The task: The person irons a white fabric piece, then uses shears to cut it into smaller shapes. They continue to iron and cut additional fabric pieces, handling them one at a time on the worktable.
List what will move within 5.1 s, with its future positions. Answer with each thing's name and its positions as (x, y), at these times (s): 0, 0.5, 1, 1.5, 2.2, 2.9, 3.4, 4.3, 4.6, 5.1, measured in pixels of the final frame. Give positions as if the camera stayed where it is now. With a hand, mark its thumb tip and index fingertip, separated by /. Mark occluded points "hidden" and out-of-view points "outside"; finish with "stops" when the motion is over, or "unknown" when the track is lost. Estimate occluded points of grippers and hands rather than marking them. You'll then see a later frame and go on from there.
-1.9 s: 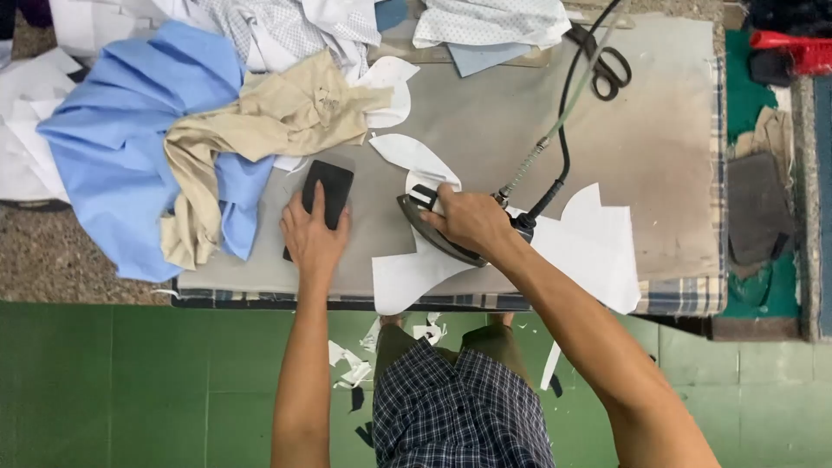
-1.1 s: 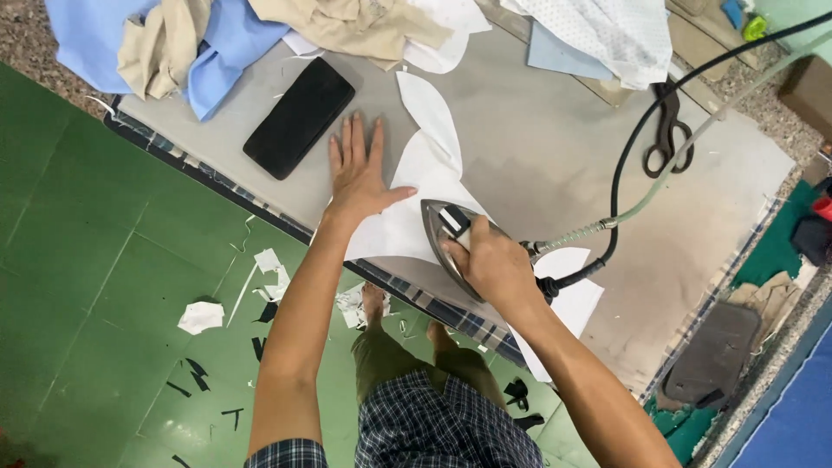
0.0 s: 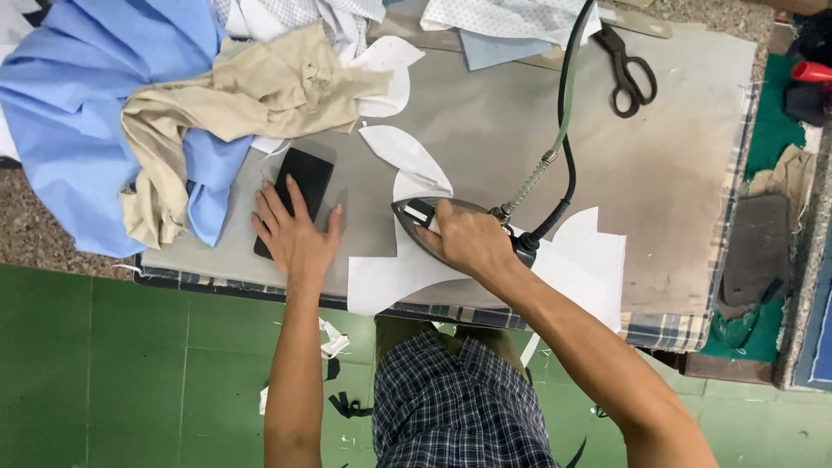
steam iron: (455, 234) (559, 273) (777, 269) (807, 258) (769, 260) stops
black rectangular block: (295, 199) (310, 212) (623, 260) (674, 190) stops
large black shears: (624, 68) (624, 68) (624, 68) (624, 68) (629, 83) (503, 371) (474, 321) (535, 341) (557, 327) (562, 347)
white fabric piece: (455, 260) (455, 260) (455, 260) (455, 260) (455, 260) (487, 253) (486, 250) (484, 247) (445, 238) (430, 247)
left hand: (338, 205)/(289, 177) (336, 214)/(306, 186) (625, 284)/(644, 257) (655, 244)/(640, 205) (453, 272)/(422, 239) (448, 228)/(440, 184) (446, 228)/(441, 184) (460, 273)/(462, 232) (449, 280)/(462, 244) (438, 314)/(439, 308)
right hand: (422, 232)/(447, 221) (527, 285)/(547, 274) (800, 239)/(810, 250) (813, 276)/outside (628, 124)/(629, 103) (487, 415)/(479, 396) (459, 352)/(433, 339) (500, 371)/(497, 362) (538, 367)/(532, 352) (589, 374)/(593, 381)

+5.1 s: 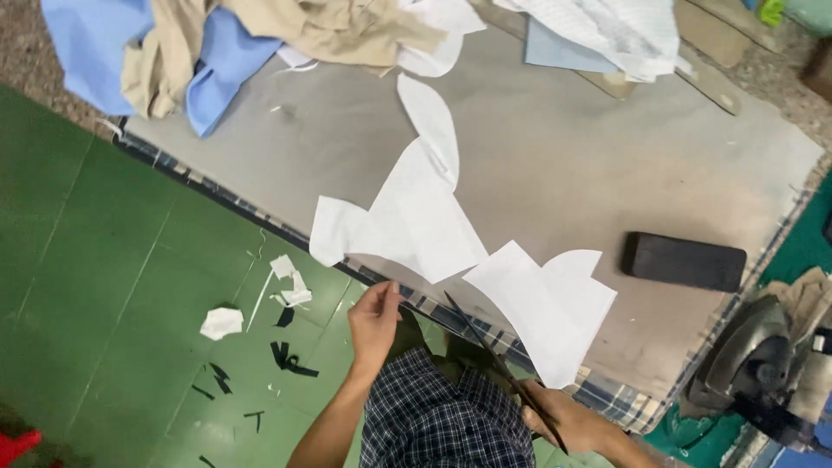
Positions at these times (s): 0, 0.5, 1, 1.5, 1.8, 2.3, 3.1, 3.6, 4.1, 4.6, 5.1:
large black shears: (504, 371) (453, 324) (440, 302) (425, 269) (416, 242) (529, 293) (477, 302) (454, 267) (436, 231) (506, 186) (454, 332)
white fabric piece: (413, 221) (415, 221) (416, 215) (418, 218) (417, 213) (433, 212) (412, 208) (411, 209) (410, 206) (423, 214) (443, 224)
left hand: (395, 291)/(399, 286) (413, 265)/(419, 273) (415, 267)/(420, 275) (417, 266)/(422, 272) (417, 264)/(420, 270) (437, 245)/(424, 202) (415, 236)/(395, 201) (413, 236)/(393, 199) (413, 236)/(393, 200) (452, 255)/(402, 226) (397, 255)/(388, 225)
right hand: (520, 408)/(522, 418) (472, 367)/(456, 355) (462, 346)/(448, 340) (447, 303)/(443, 319) (437, 274)/(438, 297) (545, 344)/(529, 329) (493, 350)/(490, 349) (475, 320)/(477, 327) (462, 278)/(458, 283) (508, 231)/(507, 240) (475, 370)/(454, 362)

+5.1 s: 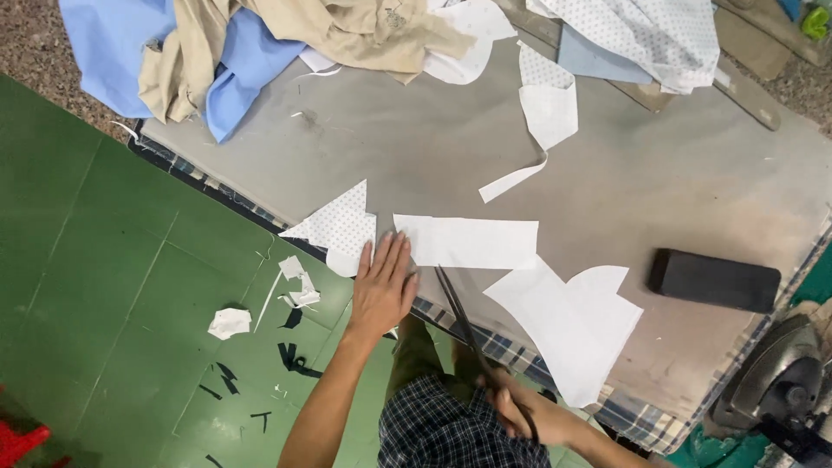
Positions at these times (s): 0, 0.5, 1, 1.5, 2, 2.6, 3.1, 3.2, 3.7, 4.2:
large black shears: (478, 358) (437, 319) (444, 313) (638, 375) (641, 414) (574, 366) (571, 348) (563, 333) (555, 299) (547, 263)
white fabric piece: (465, 242) (464, 245) (478, 244) (487, 196) (462, 112) stops
white fabric cut panel: (572, 325) (572, 325) (572, 325) (572, 325) (551, 306) (522, 259) (520, 256) stops
dotted triangular fabric scrap: (338, 227) (338, 227) (332, 225) (303, 234) stops
left hand: (417, 273)/(409, 241) (406, 276)/(402, 243) (410, 271)/(391, 233) (527, 274)/(533, 227) (533, 323)/(534, 268) (519, 281)/(505, 239) stops
right hand: (497, 394)/(473, 382) (436, 359)/(421, 348) (452, 354)/(437, 356) (633, 426)/(603, 391) (642, 462)/(619, 442) (587, 414)/(566, 387) (583, 392)/(563, 370) (573, 377)/(555, 362) (562, 345)/(548, 337) (545, 295)/(550, 307)

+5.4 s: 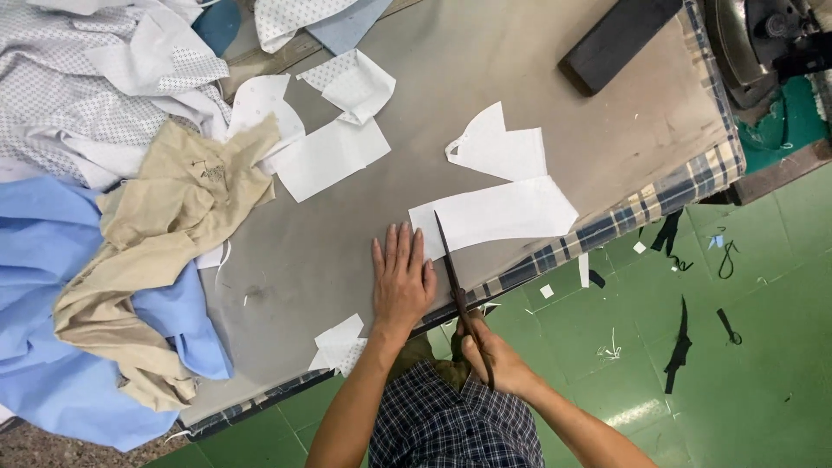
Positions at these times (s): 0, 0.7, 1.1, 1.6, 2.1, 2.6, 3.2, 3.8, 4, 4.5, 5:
large black shears: (462, 299) (558, 345) (563, 283) (564, 270) (632, 255) (532, 335) (519, 349) (483, 307) (474, 280) (463, 242) (557, 85)
white fabric cut panel: (494, 214) (511, 214) (510, 211) (512, 212) (501, 219) (453, 244) (437, 209) (433, 208) (430, 208) (429, 210) (408, 193)
notched white fabric scrap: (498, 147) (498, 147) (498, 147) (498, 147) (498, 147) (498, 147) (498, 147) (498, 147) (498, 147) (498, 147) (538, 166)
left hand: (429, 262)/(419, 231) (473, 263)/(450, 223) (489, 260)/(469, 217) (491, 259)/(471, 216) (485, 224)/(467, 187) (417, 241)/(391, 224) (436, 226)/(420, 186) (431, 228)/(418, 190) (429, 228)/(417, 190) (431, 229)/(419, 192) (543, 193)/(523, 156)
right hand: (461, 340)/(453, 339) (577, 375)/(548, 395) (571, 318)/(545, 325) (575, 300)/(548, 310) (625, 289)/(588, 295) (547, 382)/(525, 365) (539, 391)/(517, 380) (487, 350)/(481, 351) (475, 319)/(466, 306) (466, 278)/(465, 296) (546, 142)/(576, 116)

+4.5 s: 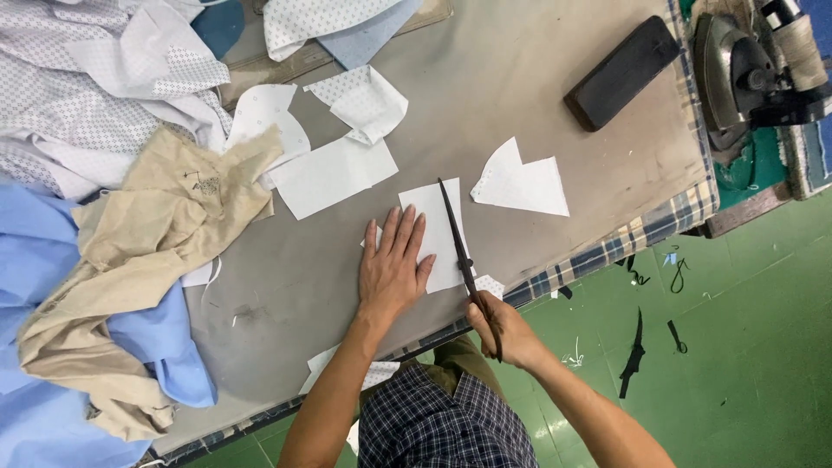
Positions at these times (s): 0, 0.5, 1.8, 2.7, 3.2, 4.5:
steam iron: (741, 75) (741, 75) (746, 77) (623, 210) (684, 175) hidden
large black shears: (467, 268) (563, 121) (509, 35) stops
white fabric cut panel: (433, 234) (412, 215) (577, 208) (569, 214) (565, 218) hidden
notched white fabric scrap: (520, 182) (540, 196) (433, 328) stops
left hand: (435, 254)/(425, 216) (545, 224)/(527, 186) (621, 249)/(624, 207) (593, 272)/(552, 247) (596, 250)/(566, 223) outside
right hand: (469, 305)/(464, 320) (552, 176)/(579, 152) (791, 46)/(800, 16) (613, 251)/(615, 219) (685, 209)/(684, 183) outside

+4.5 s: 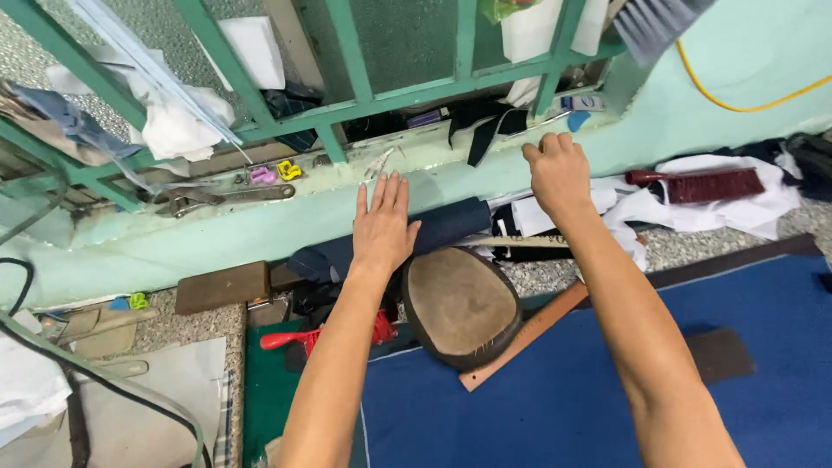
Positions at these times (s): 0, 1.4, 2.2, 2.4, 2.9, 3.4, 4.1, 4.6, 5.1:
left hand: (418, 223)/(405, 181) outside outside outside outside outside outside outside outside
right hand: (536, 152)/(530, 152) outside outside outside outside outside outside outside outside

